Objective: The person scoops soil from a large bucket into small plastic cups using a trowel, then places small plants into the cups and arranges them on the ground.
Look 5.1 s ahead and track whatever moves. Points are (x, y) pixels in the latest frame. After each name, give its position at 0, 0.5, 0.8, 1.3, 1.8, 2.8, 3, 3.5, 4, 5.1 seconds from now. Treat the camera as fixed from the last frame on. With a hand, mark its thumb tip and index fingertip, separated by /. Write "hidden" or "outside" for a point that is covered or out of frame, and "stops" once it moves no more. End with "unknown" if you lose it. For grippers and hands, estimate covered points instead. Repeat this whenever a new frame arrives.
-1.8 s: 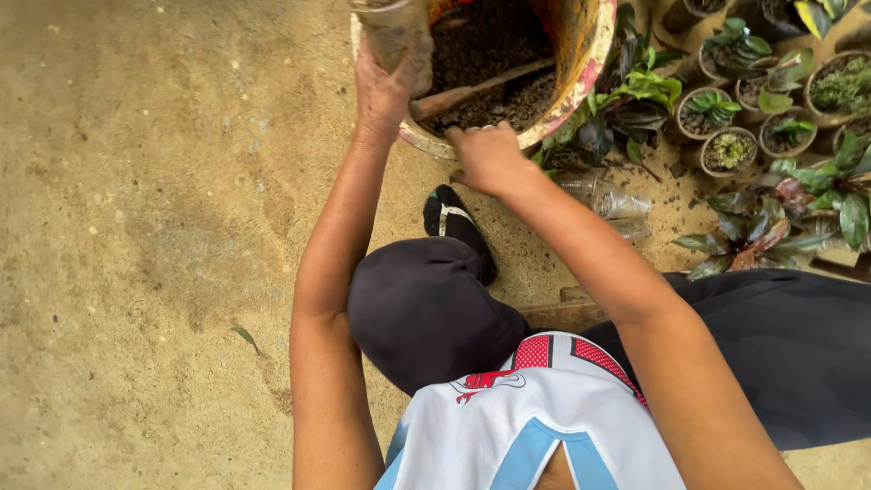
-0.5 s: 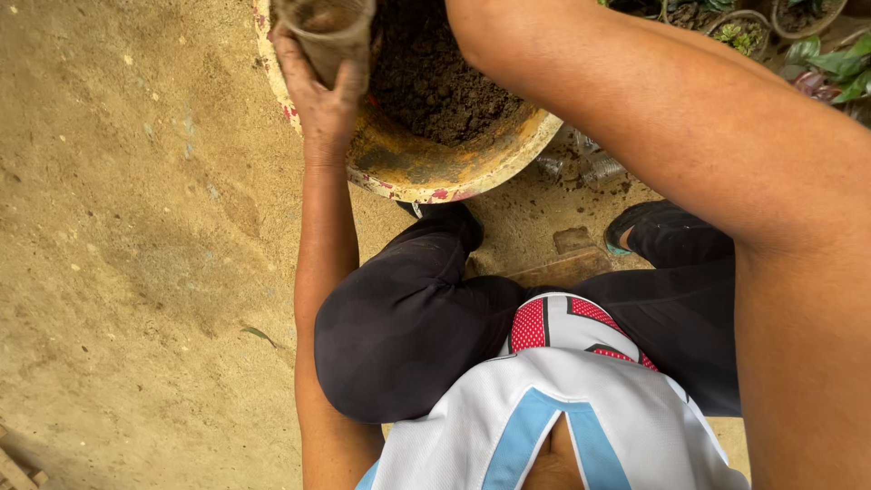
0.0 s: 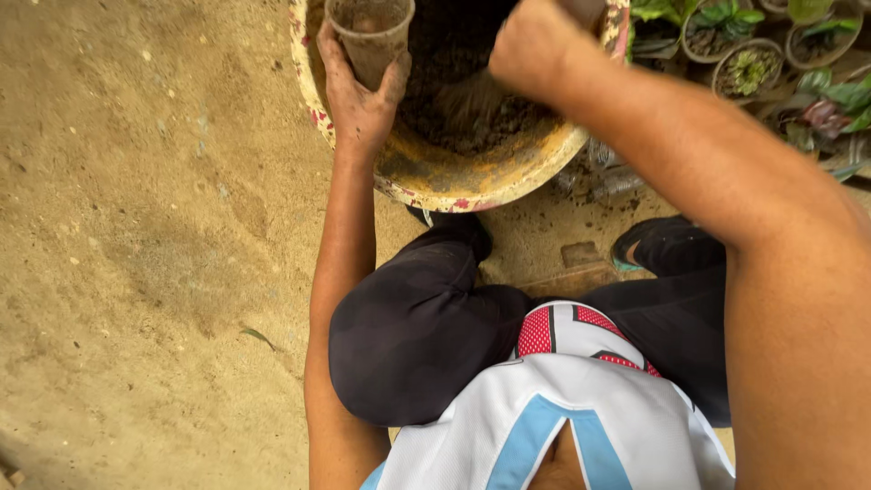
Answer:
clear plastic cup: (370, 33) (395, 43) (387, 36) (371, 34) (365, 28) (433, 53) (449, 62) (435, 57) (438, 54) (398, 45)
wooden-handled trowel: (531, 48) (568, 5) (584, 54) (552, 29) (524, 7) outside outside (569, 34) (556, 46) (523, 18)
left hand: (404, 58)/(331, 9) (409, 68)/(360, 19) (413, 59)/(345, 11) (413, 61)/(341, 11) (405, 50)/(330, 9) (462, 89)/(412, 25) (495, 96)/(433, 27) (460, 69)/(404, 22) (479, 72)/(410, 27) (440, 49)/(368, 16)
right hand: (546, 71)/(548, 41) (553, 63)/(555, 36) (547, 105)/(553, 89) (505, 43)/(515, 33) (483, 52)/(494, 49) unknown

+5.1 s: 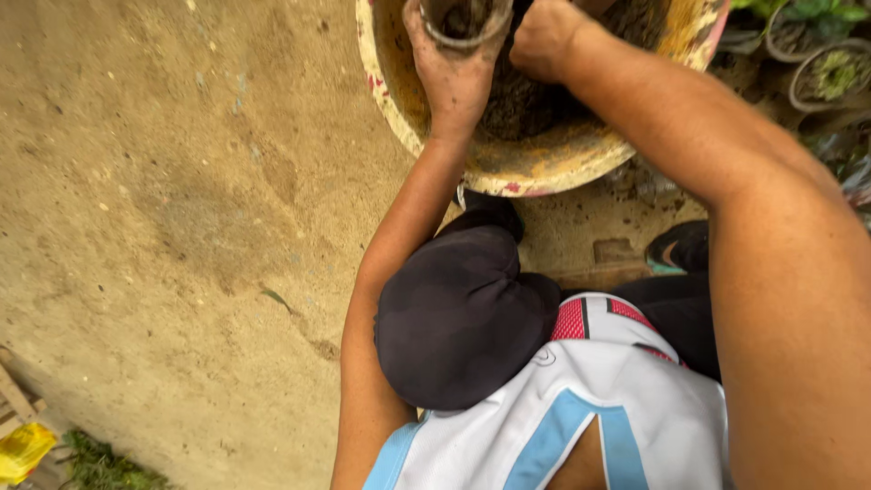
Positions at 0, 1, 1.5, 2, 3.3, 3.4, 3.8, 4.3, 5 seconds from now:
clear plastic cup: (463, 19) (460, 12) (507, 23) (486, 18) (471, 5) (469, 6) outside outside outside
wooden-handled trowel: (588, 7) (639, 39) (658, 34) (716, 20) (645, 47) (621, 41) (690, 14) (665, 7) outside
left hand: (507, 27)/outside (496, 14)/outside (541, 42)/outside (504, 34)/outside (507, 26)/outside (506, 25)/outside (518, 19)/outside (521, 7)/outside (519, 2)/outside
right hand: (533, 65)/(552, 61) (655, 19)/(668, 12) unknown

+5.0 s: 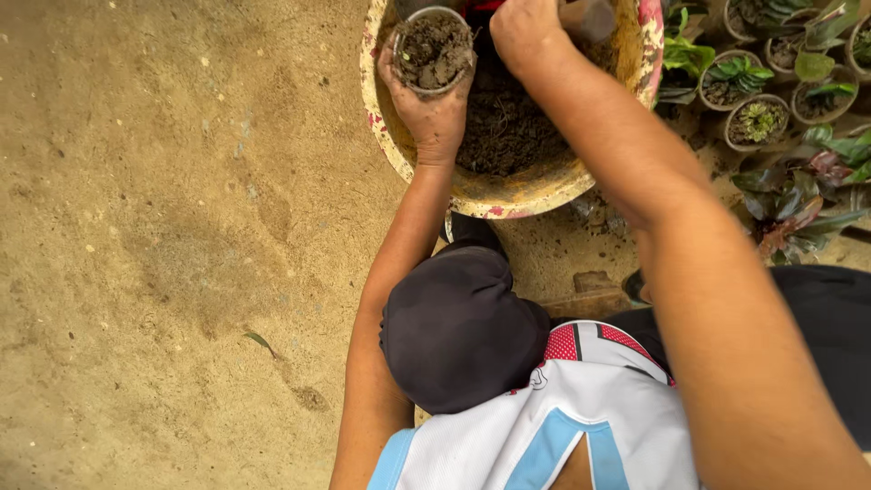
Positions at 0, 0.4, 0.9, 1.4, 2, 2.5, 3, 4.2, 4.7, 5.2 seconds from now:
clear plastic cup: (433, 52) (427, 42) (432, 44) (439, 44) (437, 49) (453, 39) (482, 66) (538, 73) (691, 244) (650, 245)
wooden-handled trowel: (574, 19) (592, 25) (583, 37) stops
left hand: (477, 66)/(398, 38) (473, 54)/(388, 30) (475, 53)/(400, 29) (483, 59)/(403, 28) (478, 59)/(399, 32) (491, 56)/(414, 22) (519, 96)/(475, 34) (565, 97)/(534, 93) (692, 281)/(696, 250) (644, 244)/(658, 227)
right hand: (502, 38)/(508, 35) (542, 68)/(547, 71) (478, 125)/(477, 119) (529, 128)/(525, 128) (463, 132)/(464, 137) (504, 127)/(498, 128) (491, 54)/(503, 15) (596, 47)/(608, 62) (715, 251)/(725, 232) (664, 248)/(668, 225)

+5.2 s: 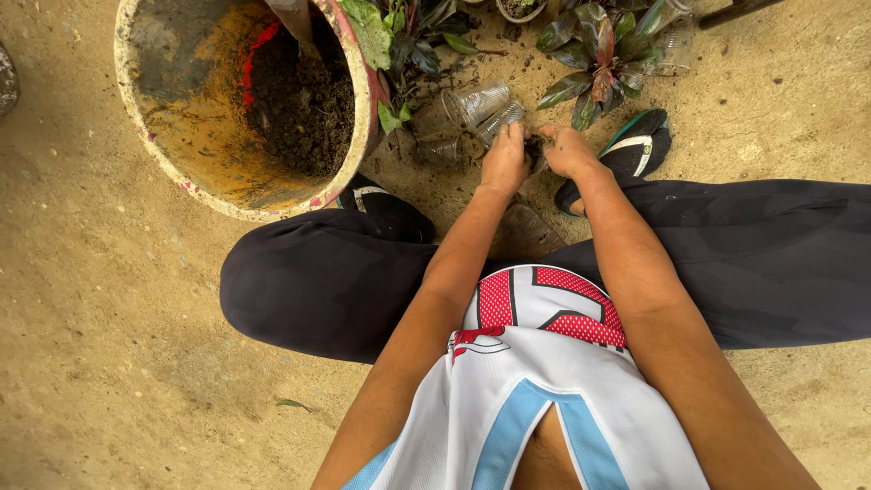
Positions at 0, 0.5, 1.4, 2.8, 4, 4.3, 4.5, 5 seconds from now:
clear plastic cup: (535, 151) (535, 147) (533, 145) (535, 138) (545, 124) stops
bunch of light green leafy cuttings: (385, 48) (385, 48) (385, 48) (385, 48) (395, 54) (458, 23) (435, 55) (411, 31)
left hand: (525, 153)/(523, 132) (522, 143)/(524, 134) (519, 146)/(520, 137) (438, 105)/(440, 97) (414, 96)/(406, 84) (435, 94)/(432, 80) (409, 80)/(403, 67) (390, 34)/(371, 26)
right hand: (546, 147)/(539, 126) (535, 178)/(534, 144) (527, 170)/(535, 138) (556, 139)/(554, 124) (547, 171)/(543, 143) (547, 162)/(544, 134) (544, 164)/(537, 135) (535, 161)/(533, 142)

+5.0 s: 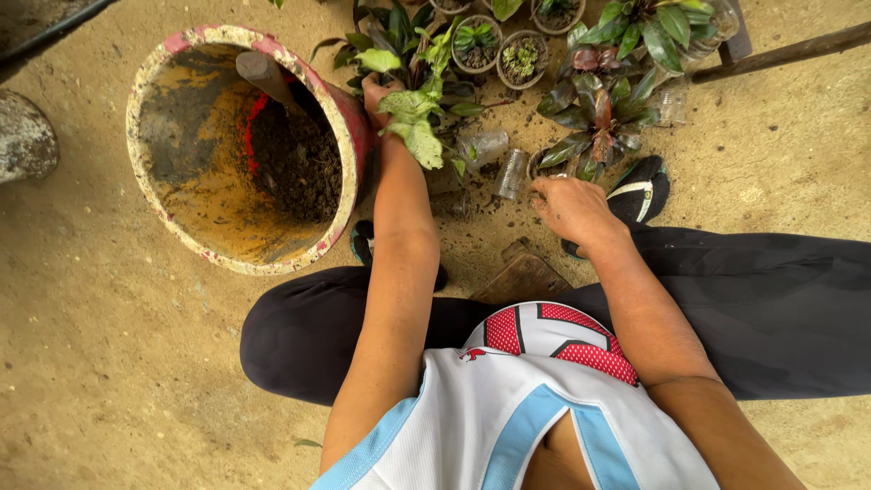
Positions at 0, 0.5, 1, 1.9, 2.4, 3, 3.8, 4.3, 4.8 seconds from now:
small plant with dark green and purple leaves: (395, 48) (395, 48) (395, 48) (367, 33) (349, 1) (603, 113) (605, 127) (645, 109) (629, 117)
left hand: (392, 82)/(374, 76) (394, 76)/(377, 71) (390, 68)/(377, 65) (389, 66)/(364, 54) (375, 21)/(361, 1) (562, 151)/(559, 133) (542, 145)/(552, 141) (513, 170)/(522, 130) (550, 186)/(535, 136)
right hand: (536, 207)/(533, 187) (519, 209)/(528, 200) (518, 208)/(514, 185) (523, 198)/(521, 180) (528, 174)/(532, 171) (576, 143)/(590, 114) (581, 164)/(603, 126) (656, 119)/(707, 94) (625, 132)/(667, 105)

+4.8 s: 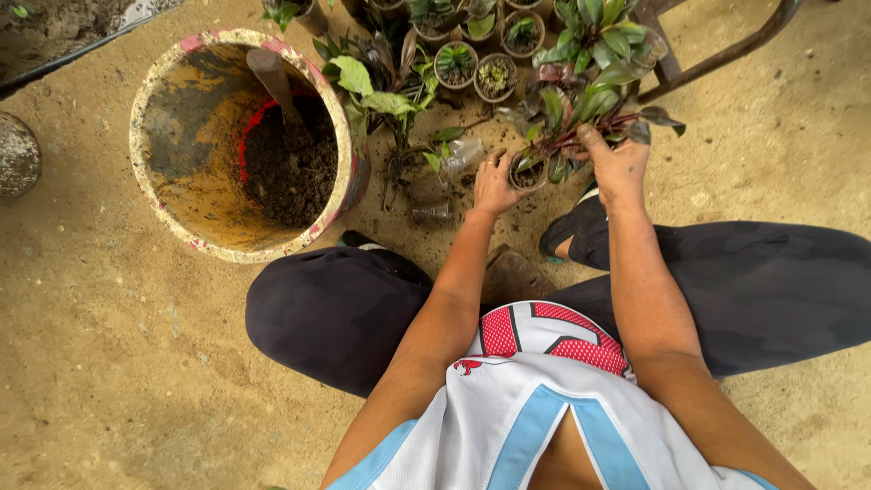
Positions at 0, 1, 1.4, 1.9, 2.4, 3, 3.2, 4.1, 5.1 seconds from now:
clear plastic cup: (527, 171) (561, 137) (551, 141) (543, 142) (531, 152) (517, 194) (514, 193) (516, 170) (509, 138)
small plant with dark green and purple leaves: (588, 116) (609, 110) (580, 120) (571, 120) (547, 118) (522, 173) (517, 170) (515, 148) (526, 120)
bunch of light green leafy cuttings: (385, 101) (385, 101) (385, 101) (385, 101) (385, 101) (385, 101) (385, 101) (385, 101) (431, 150)
left hand: (527, 194)/(512, 150) (583, 153)/(559, 103) (569, 149)/(560, 118) (563, 147)/(545, 112) (547, 173)/(512, 120) (506, 198)/(501, 182) (502, 194)/(496, 180) (490, 158)/(493, 149) (464, 178)/(450, 165)
right hand: (586, 128)/(618, 107) (584, 126)/(599, 115) (559, 143)/(577, 128) (548, 140)/(563, 120) (550, 156)/(556, 134) (528, 176)/(530, 174) (526, 191)/(530, 180) (536, 157)/(529, 154) (550, 125)/(537, 119)

